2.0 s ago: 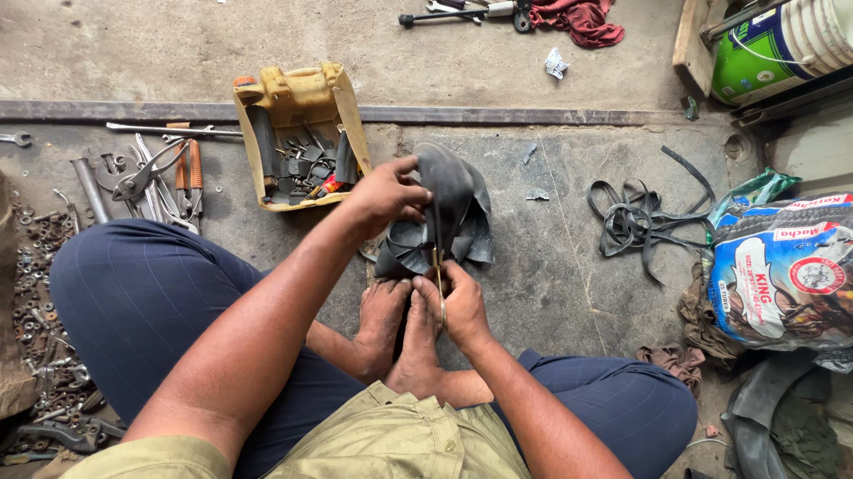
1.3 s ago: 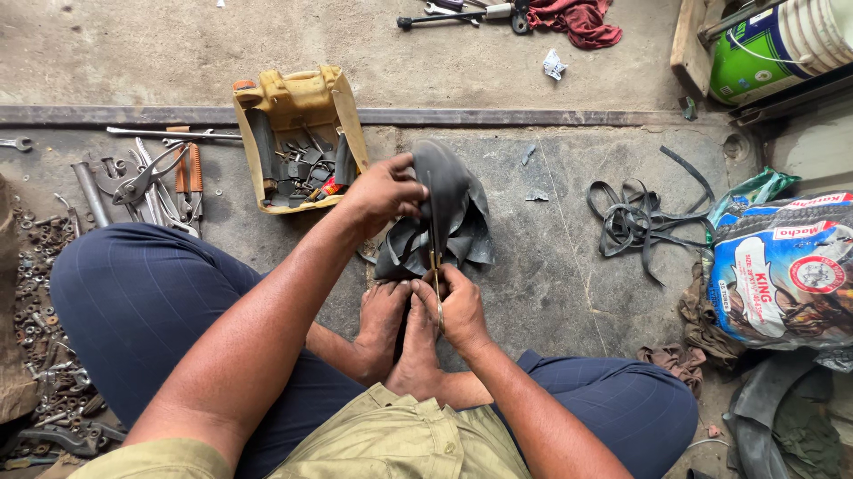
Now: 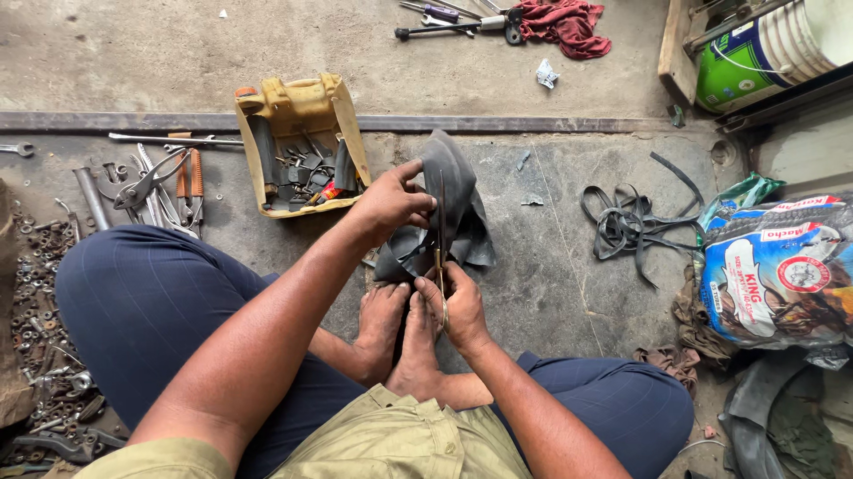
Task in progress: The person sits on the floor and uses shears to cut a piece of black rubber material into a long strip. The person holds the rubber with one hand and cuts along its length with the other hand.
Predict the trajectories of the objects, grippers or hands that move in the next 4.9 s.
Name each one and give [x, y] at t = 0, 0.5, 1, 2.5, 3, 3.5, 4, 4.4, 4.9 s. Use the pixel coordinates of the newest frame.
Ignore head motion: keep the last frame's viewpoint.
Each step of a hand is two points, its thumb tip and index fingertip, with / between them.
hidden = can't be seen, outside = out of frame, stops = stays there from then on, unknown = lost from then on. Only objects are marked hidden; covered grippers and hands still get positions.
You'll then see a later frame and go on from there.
left hand: [431, 203]/[428, 164] [422, 186]/[429, 174] [433, 205]/[437, 167] [423, 186]/[428, 178] [421, 184]/[429, 177] [415, 185]/[423, 177] [421, 203]/[429, 196] stops

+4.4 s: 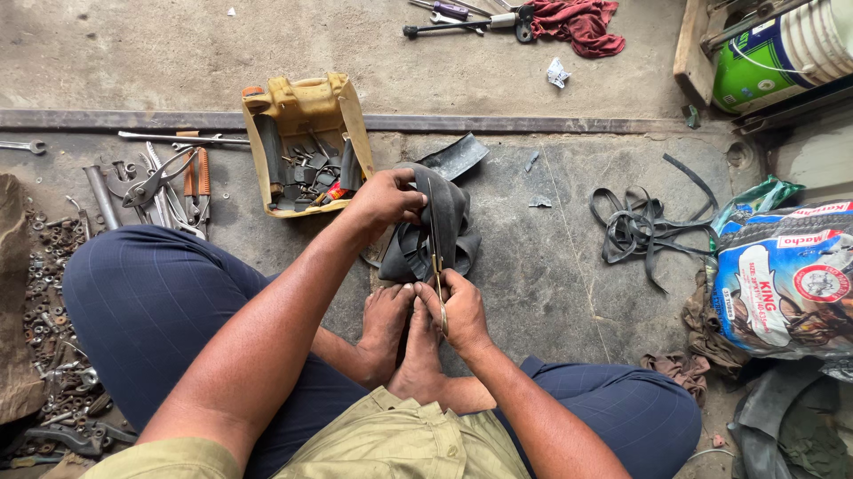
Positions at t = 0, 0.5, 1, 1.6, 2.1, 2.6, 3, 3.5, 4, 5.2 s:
left hand: [425, 199]/[432, 191] [430, 201]/[435, 191] [425, 192]/[431, 184] [431, 195]/[430, 157] [428, 193]/[418, 155] [432, 201]/[429, 162] stops
right hand: [417, 285]/[432, 291] [417, 282]/[431, 287] [418, 283]/[432, 291] [416, 278]/[431, 282] [412, 279]/[427, 275] [412, 277]/[430, 274] [417, 281]/[432, 288] stops

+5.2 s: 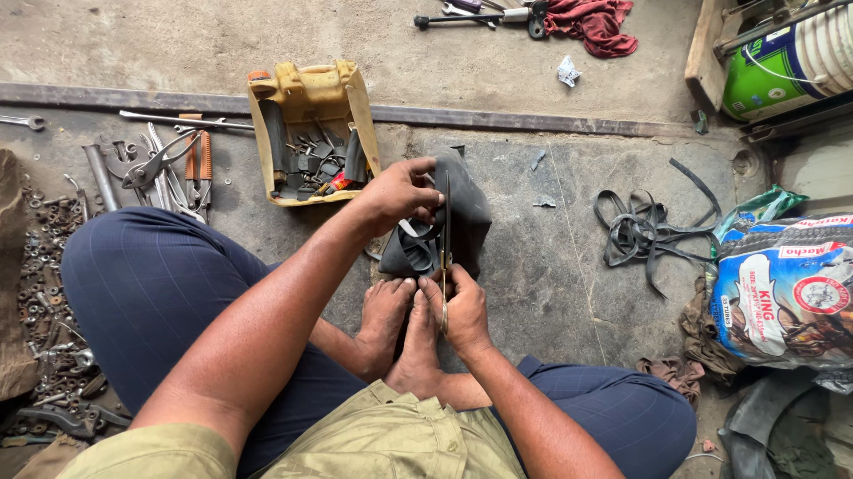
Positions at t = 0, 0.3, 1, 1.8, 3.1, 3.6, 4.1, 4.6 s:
left hand: [439, 201]/[439, 164] [435, 188]/[442, 169] [436, 194]/[432, 152] [436, 194]/[448, 169] [444, 199]/[454, 180] [437, 184]/[447, 172] [439, 197]/[440, 166] [444, 207]/[456, 183]

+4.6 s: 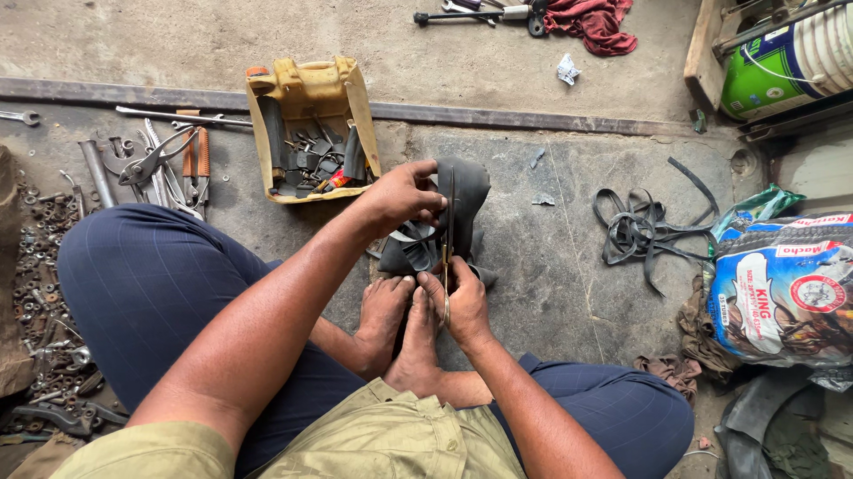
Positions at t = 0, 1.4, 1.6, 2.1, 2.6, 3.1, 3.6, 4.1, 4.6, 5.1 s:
left hand: [443, 204]/[455, 180] [432, 176]/[430, 168] [433, 188]/[426, 180] [432, 176]/[429, 178] [431, 170]/[431, 180] [438, 183]/[439, 189] [440, 186]/[439, 177] [442, 191]/[444, 176] [440, 186]/[446, 177] [442, 192]/[451, 170]

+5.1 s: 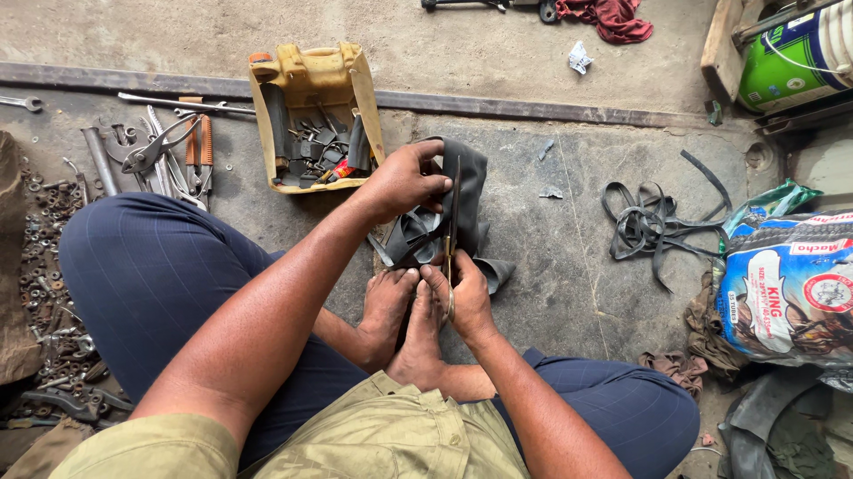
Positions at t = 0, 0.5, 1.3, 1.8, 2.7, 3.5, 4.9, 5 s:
left hand: [449, 184]/[459, 162] [439, 166]/[432, 161] [439, 166]/[440, 171] [441, 167]/[444, 176] [439, 160]/[435, 171] [440, 162]/[443, 172] [441, 158]/[439, 171] [441, 158]/[436, 172]

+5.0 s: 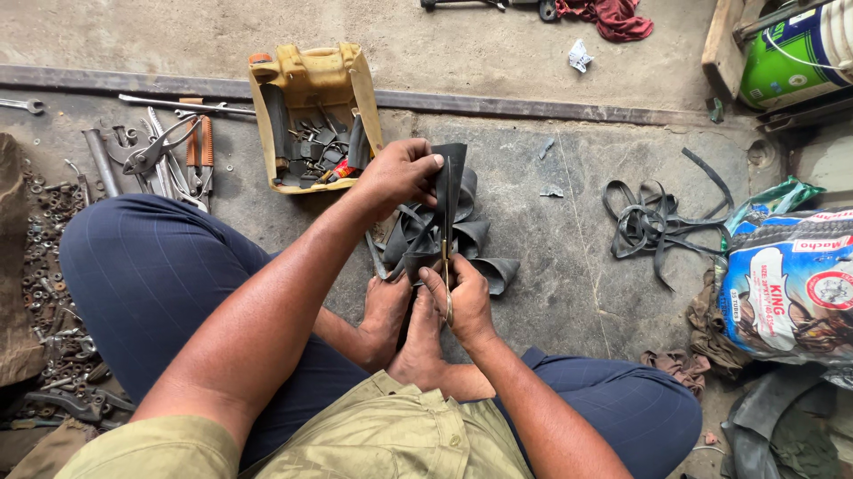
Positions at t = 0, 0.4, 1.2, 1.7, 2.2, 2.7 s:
left hand: [440, 156]/[435, 171] [438, 154]/[436, 168] [441, 165]/[443, 176] [441, 172]/[438, 178] [445, 182]/[442, 188] [447, 193]/[443, 200]

